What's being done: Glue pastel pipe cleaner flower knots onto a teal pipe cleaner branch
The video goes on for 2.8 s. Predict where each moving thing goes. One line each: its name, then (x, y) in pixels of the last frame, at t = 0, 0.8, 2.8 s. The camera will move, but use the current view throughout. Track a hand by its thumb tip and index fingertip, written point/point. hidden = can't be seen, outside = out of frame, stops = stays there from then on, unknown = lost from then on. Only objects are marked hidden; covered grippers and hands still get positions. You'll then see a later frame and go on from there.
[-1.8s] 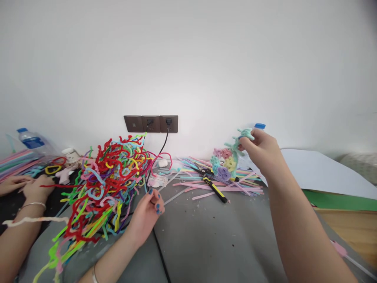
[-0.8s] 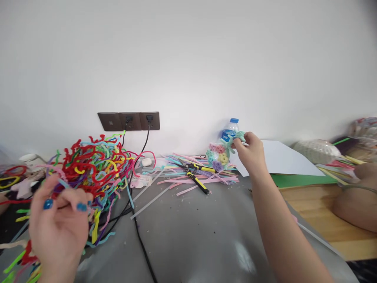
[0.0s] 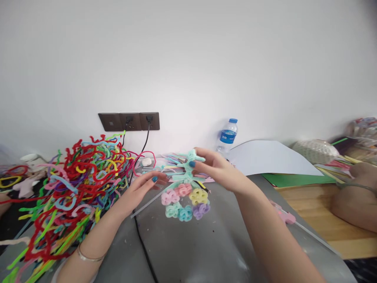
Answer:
teal pipe cleaner branch with pastel flowers: (186, 191) (175, 187) (162, 215)
left hand: (158, 178)/(166, 178) (171, 182)/(169, 178) (159, 201)/(154, 205)
right hand: (188, 165)/(190, 166) (198, 172)/(191, 170) (232, 188)/(229, 181)

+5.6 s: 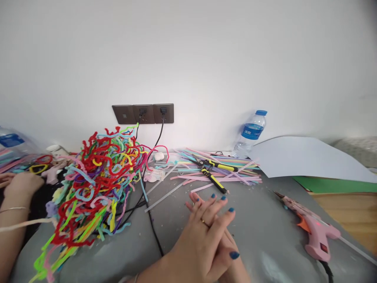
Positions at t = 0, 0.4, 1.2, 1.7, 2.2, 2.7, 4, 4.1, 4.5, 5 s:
pink pipe cleaner: hidden hidden hidden hidden hidden hidden (204, 149) (204, 150) (189, 158) (185, 131)
pink hot glue gun: (312, 226) (312, 226) (307, 221) (304, 215) stops
left hand: (238, 258)/(236, 213) (227, 211)/(221, 214) (197, 186)/(207, 184) (185, 179)/(189, 176) (185, 180)/(191, 180) (186, 176)/(191, 176) (179, 165)/(183, 161) (179, 164)/(182, 160) (180, 159)/(179, 160) (165, 151)/(163, 151)

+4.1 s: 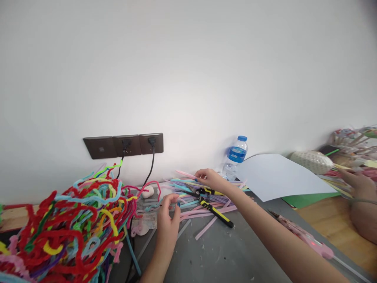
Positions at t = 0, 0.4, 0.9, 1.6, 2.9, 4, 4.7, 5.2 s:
pair of translucent glue sticks: (182, 230) (182, 230) (182, 230) (182, 230) (182, 230) (180, 272) (191, 257) (193, 252)
pink pipe cleaner: (197, 178) (186, 194) (178, 162) (177, 235) outside stops
pink pipe cleaner: hidden hidden (206, 174) (191, 170) (216, 233) (228, 258) (212, 238) (238, 274)
left hand: (176, 205)/(179, 198) (178, 199)/(175, 198) (159, 191)/(156, 191) (171, 201)/(171, 202) (147, 259)/(155, 253) outside (194, 253)/(194, 262) (180, 278)/(186, 269)
right hand: (197, 178)/(195, 183) (187, 195)/(186, 200) (202, 165)/(203, 162) (194, 171)/(194, 167) (227, 246)/(212, 245) (226, 257)/(211, 260) (200, 208)/(187, 214) (223, 218)/(216, 226)

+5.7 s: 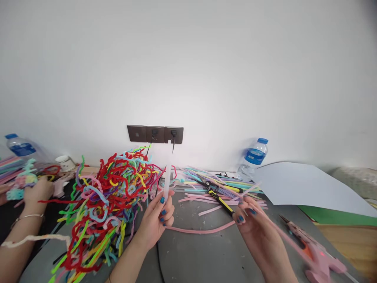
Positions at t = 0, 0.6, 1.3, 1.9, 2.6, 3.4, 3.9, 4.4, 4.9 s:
pair of translucent glue sticks: (168, 175) (207, 241) (219, 234) (191, 198) (192, 215) outside (198, 223) (204, 217) (213, 267)
pink pipe cleaner: (268, 221) (242, 179) (188, 204) (218, 245) (201, 237) (199, 259) (183, 229) (186, 226) (195, 264)
left hand: (166, 198)/(174, 194) (181, 237)/(184, 245) (191, 231)/(181, 241) (175, 207)/(173, 217) (171, 222)/(171, 232) (189, 275)/outside (175, 232)/(185, 225) (180, 227)/(185, 221) (188, 264)/(199, 259)
right hand: (250, 206)/(244, 199) (231, 186)/(231, 206) (188, 182)/(187, 197) (190, 235)/(185, 239) (187, 236)/(192, 248) (199, 234)/(207, 242) (196, 234)/(194, 241) (195, 232)/(196, 247) (208, 250)/(213, 263)

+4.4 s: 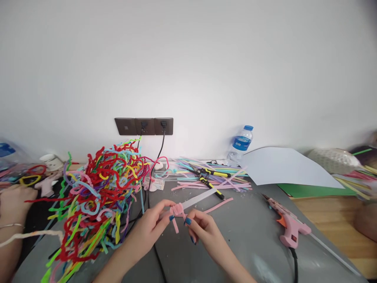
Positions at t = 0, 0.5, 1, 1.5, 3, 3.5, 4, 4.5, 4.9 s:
pair of translucent glue sticks: (193, 201) (202, 242) (196, 216) (193, 207) (184, 165) (181, 164) (181, 166) (183, 167) (185, 171)
pink pipe cleaner: (177, 211) (186, 241) (179, 221) (180, 213) (178, 173) (175, 174) (174, 175) stops
left hand: (172, 212)/(177, 206) (179, 242)/(190, 237) (173, 224)/(181, 216) (173, 219)/(181, 210) (173, 176)/(175, 185) (174, 175)/(176, 181) (172, 174)/(174, 178) (173, 177)/(173, 179) (174, 179)/(174, 181)
right hand: (185, 215)/(188, 228) (197, 228)/(201, 239) (187, 221)/(185, 233) (186, 217)/(182, 221) (181, 173)/(178, 178) (176, 175)/(174, 179) (177, 175)/(174, 179) (178, 173)/(174, 173) (179, 174)/(176, 175)

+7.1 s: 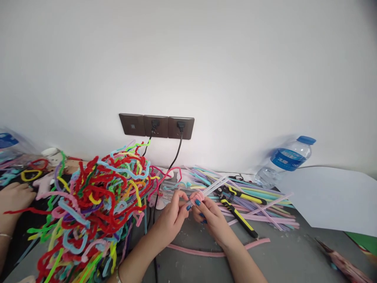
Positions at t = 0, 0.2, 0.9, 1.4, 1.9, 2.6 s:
pair of translucent glue sticks: (209, 190) (209, 191) (213, 191) (234, 174) (211, 185) (202, 190)
pink pipe cleaner: (197, 197) (198, 199) (201, 195) (212, 177) (197, 192) (192, 199)
left hand: (186, 205)/(186, 204) (185, 206)/(187, 204) (187, 198)/(188, 196) (179, 193)/(184, 196) (182, 198)/(185, 194) (192, 208)/(196, 208)
right hand: (196, 198)/(194, 203) (197, 199)/(196, 203) (201, 195)/(195, 196) (212, 179)/(201, 183) (197, 197)/(195, 205) (193, 207)/(190, 215)

